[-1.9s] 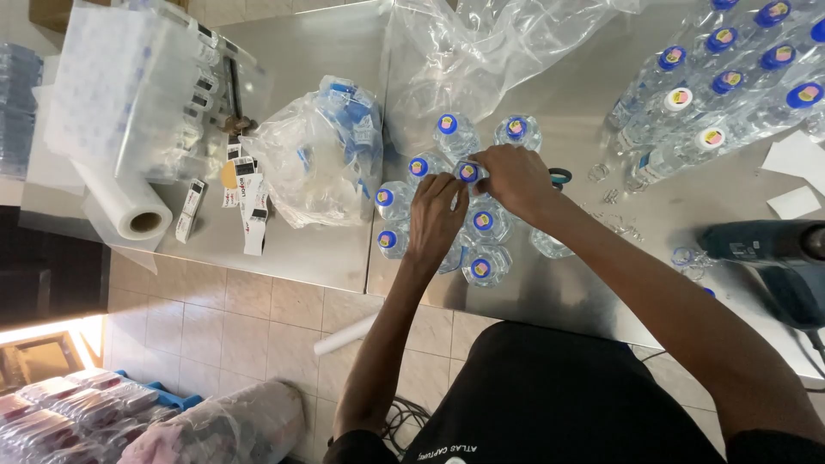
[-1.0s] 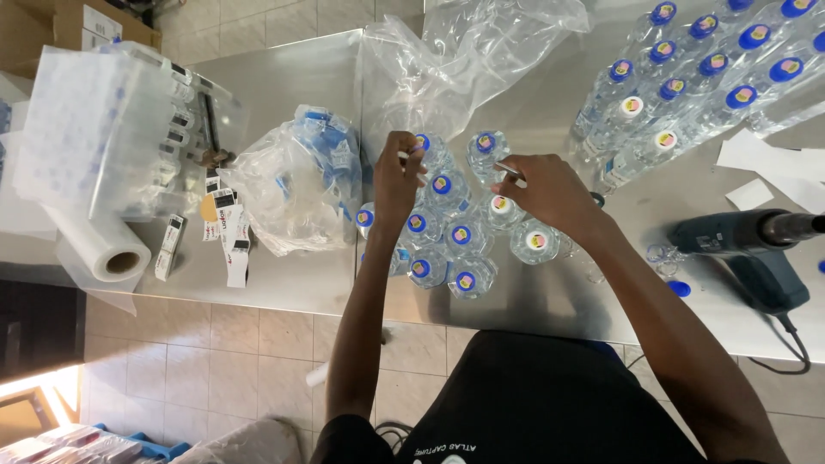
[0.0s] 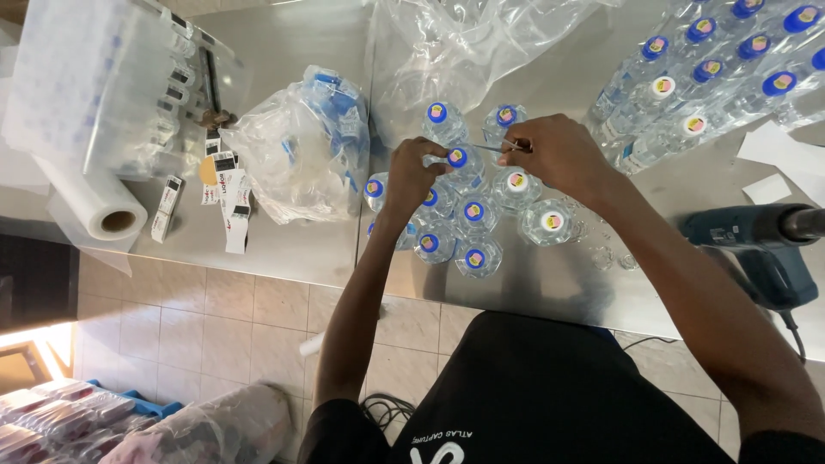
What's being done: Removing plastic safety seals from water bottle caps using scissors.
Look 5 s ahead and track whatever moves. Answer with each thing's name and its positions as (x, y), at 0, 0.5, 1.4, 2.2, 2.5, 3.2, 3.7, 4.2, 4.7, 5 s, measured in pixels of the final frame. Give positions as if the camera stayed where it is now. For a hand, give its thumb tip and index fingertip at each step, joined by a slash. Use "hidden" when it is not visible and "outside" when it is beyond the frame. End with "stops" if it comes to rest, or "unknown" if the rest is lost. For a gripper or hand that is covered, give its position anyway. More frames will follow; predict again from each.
scissors with dark teal handles: (518, 148) (450, 147) (489, 139) (486, 143) (489, 143) (501, 144) (475, 136) (499, 148) (497, 145) (501, 152)
left hand: (452, 169)/(448, 157) (442, 162)/(449, 155) (445, 159)/(449, 146) (448, 157)/(453, 140) (449, 154)/(451, 145) (451, 143)/(457, 142) (441, 157)/(448, 119) (467, 171)/(455, 143) (469, 174)/(468, 155) (465, 178)/(470, 157)
right hand: (503, 158)/(507, 153) (461, 180)/(456, 154) (465, 176)/(463, 150) (464, 179)/(466, 155) (464, 178)/(465, 153) (470, 176)/(456, 149) (469, 151)/(470, 156) (469, 156)/(468, 160) (471, 161)/(486, 164) (471, 155)/(479, 147)

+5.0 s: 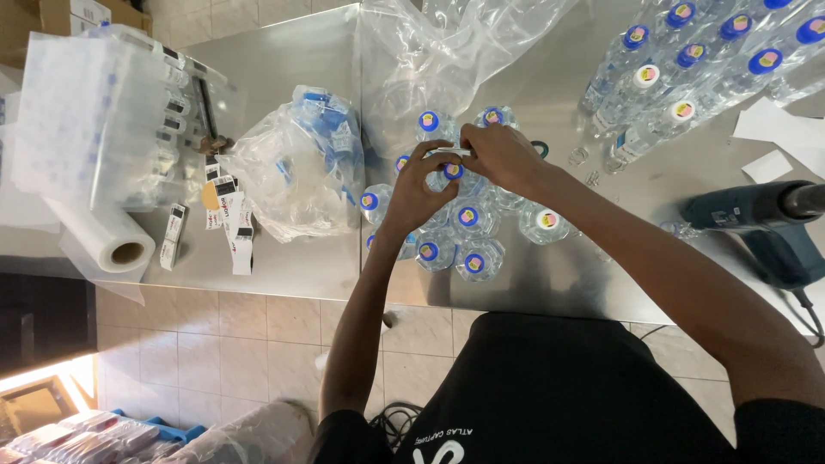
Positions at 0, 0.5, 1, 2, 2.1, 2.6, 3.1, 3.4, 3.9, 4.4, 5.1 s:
scissors with dark teal handles: (490, 152) (588, 124) (603, 140) (537, 152) (539, 151) (528, 142) (540, 120) (532, 129) (530, 121) (526, 128) (541, 117)
clear water bottle with blue cap: (495, 120) (495, 120) (500, 135) (499, 138) (500, 137) (500, 137) (503, 139) (502, 142) (504, 137) (502, 144) (508, 134)
left hand: (456, 182)/(459, 161) (455, 174)/(451, 140) (497, 127)/(502, 101) (494, 138)/(490, 115) (493, 138)/(489, 116) (494, 139)/(488, 119) (496, 125)/(495, 112) (494, 127)/(495, 128) (478, 153)/(476, 157) (491, 134)/(497, 133) (471, 127)/(477, 124)
right hand: (460, 158)/(469, 149) (553, 119)/(559, 116) (576, 144)/(585, 146) (520, 142)/(522, 136) (523, 143)/(524, 137) (513, 133)/(514, 127) (528, 107)/(516, 101) (512, 154)/(502, 120) (506, 145)/(506, 123) (505, 150)/(502, 130) (510, 135)/(516, 114)

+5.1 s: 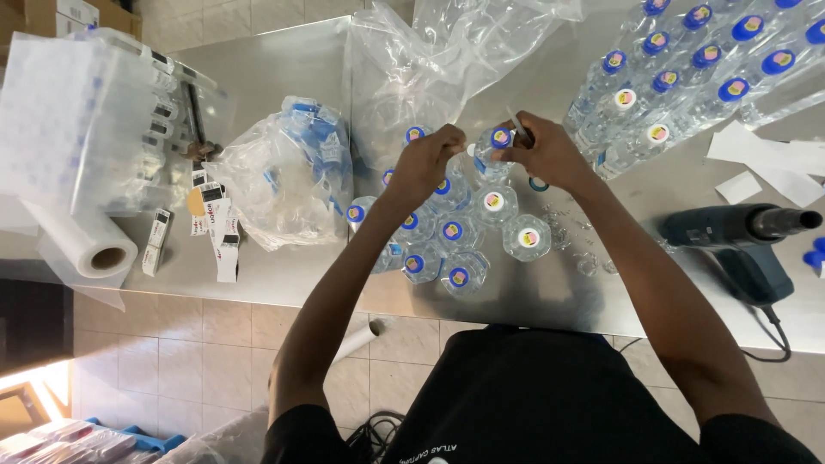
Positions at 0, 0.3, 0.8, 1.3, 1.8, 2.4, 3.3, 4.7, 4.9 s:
scissors with dark teal handles: (525, 139) (507, 145) (506, 146) (513, 127) (518, 134) (522, 134) (536, 146) (508, 119) (502, 119)
left hand: (457, 147)/(463, 144) (479, 157)/(483, 143) (485, 153)/(482, 149) (485, 153)/(478, 149) (486, 151)/(477, 151) (494, 160)/(488, 132) (492, 159)/(503, 136) (489, 163)/(486, 116) (491, 166)/(482, 139)
right hand: (494, 156)/(501, 135) (481, 161)/(488, 139) (483, 159)/(490, 139) (485, 134)/(488, 133) (496, 139)/(498, 141) (496, 140)/(500, 146) (511, 147)/(512, 134) (479, 130)/(488, 128) (476, 133)/(479, 131)

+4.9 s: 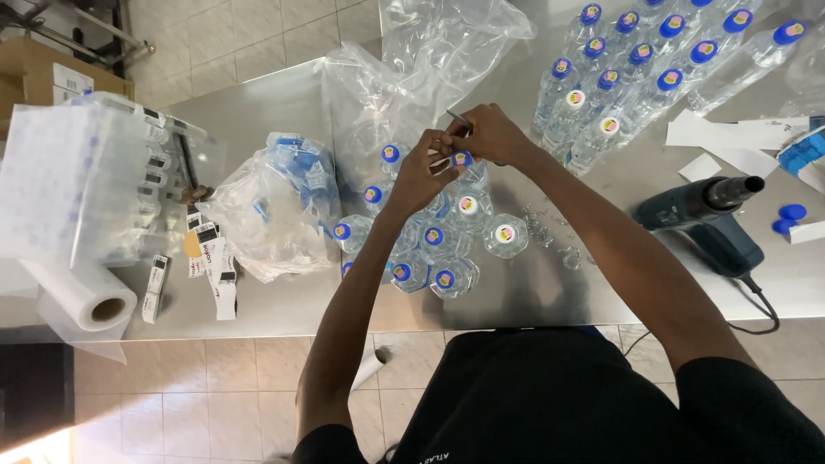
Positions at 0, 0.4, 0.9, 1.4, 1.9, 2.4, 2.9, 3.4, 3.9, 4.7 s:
scissors with dark teal handles: (468, 126) (490, 142) (493, 158) (501, 166) (506, 165) (528, 192) (524, 189) (523, 180) (508, 167) (502, 147)
clear water bottle with blue cap: (467, 171) (464, 171) (467, 172) (462, 173) (466, 173) (469, 172) (480, 173) (484, 172) (479, 171) (477, 170)
left hand: (463, 169)/(451, 145) (461, 169)/(452, 170) (467, 181)/(460, 186) (443, 143)/(452, 127) (459, 173)/(466, 149) (468, 171)/(469, 148) (471, 171)/(474, 152) (473, 173)/(478, 154) (474, 172)/(472, 153) (471, 173)/(457, 131)
right hand: (445, 142)/(449, 140) (463, 138)/(448, 132) (473, 179)/(456, 149) (467, 175)/(467, 148) (475, 161)/(470, 153) (510, 176)/(504, 175) (498, 189)/(504, 179) (496, 179)/(513, 166) (501, 173)/(509, 165) (502, 151)/(504, 144)

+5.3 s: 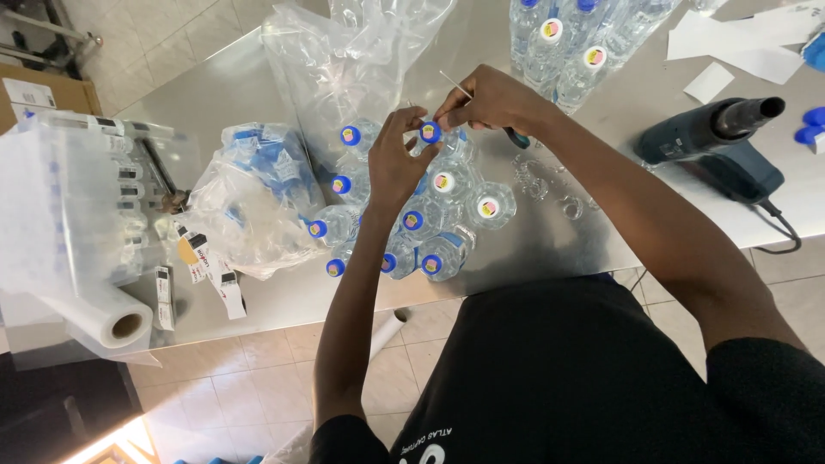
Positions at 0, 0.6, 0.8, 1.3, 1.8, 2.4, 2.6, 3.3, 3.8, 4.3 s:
scissors with dark teal handles: (482, 107) (473, 100) (472, 101) (494, 108) (488, 110) (489, 116) (487, 114) (494, 126) (502, 135) (502, 143)
left hand: (443, 144)/(426, 113) (440, 144)/(429, 119) (441, 143)/(435, 121) (442, 144)/(443, 118) (443, 147)/(439, 125) (440, 149)/(442, 124) (441, 146)/(444, 124) (440, 151)/(446, 124) (454, 149)/(455, 130) (442, 152)/(460, 144)
right hand: (441, 124)/(437, 124) (441, 121)/(445, 132) (439, 123)/(444, 133) (452, 119)/(450, 125) (450, 127)/(459, 134) (451, 130)/(459, 137) (454, 132)/(456, 139) (455, 134)/(460, 144) stops

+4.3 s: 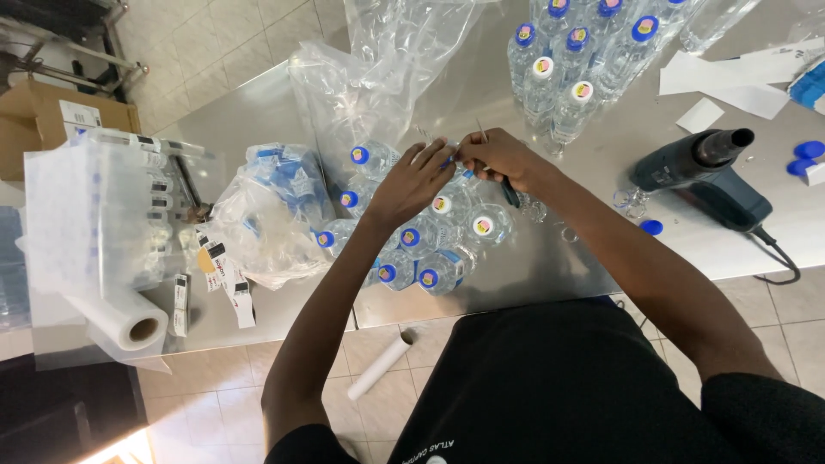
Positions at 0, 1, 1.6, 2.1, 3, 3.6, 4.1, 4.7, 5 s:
scissors with dark teal handles: (496, 164) (486, 149) (538, 173) (599, 189) outside outside outside outside outside
left hand: (441, 171)/(457, 164) (449, 171)/(448, 147) (452, 171)/(450, 148) (591, 168)/(588, 140) (601, 12)/outside (622, 10)/outside (625, 6)/outside (629, 4)/(588, 1) (627, 9)/(587, 5)
right hand: (459, 153)/(463, 160) (450, 150)/(465, 151) (533, 173)/(543, 174) (575, 175)/(580, 174) outside outside outside outside outside

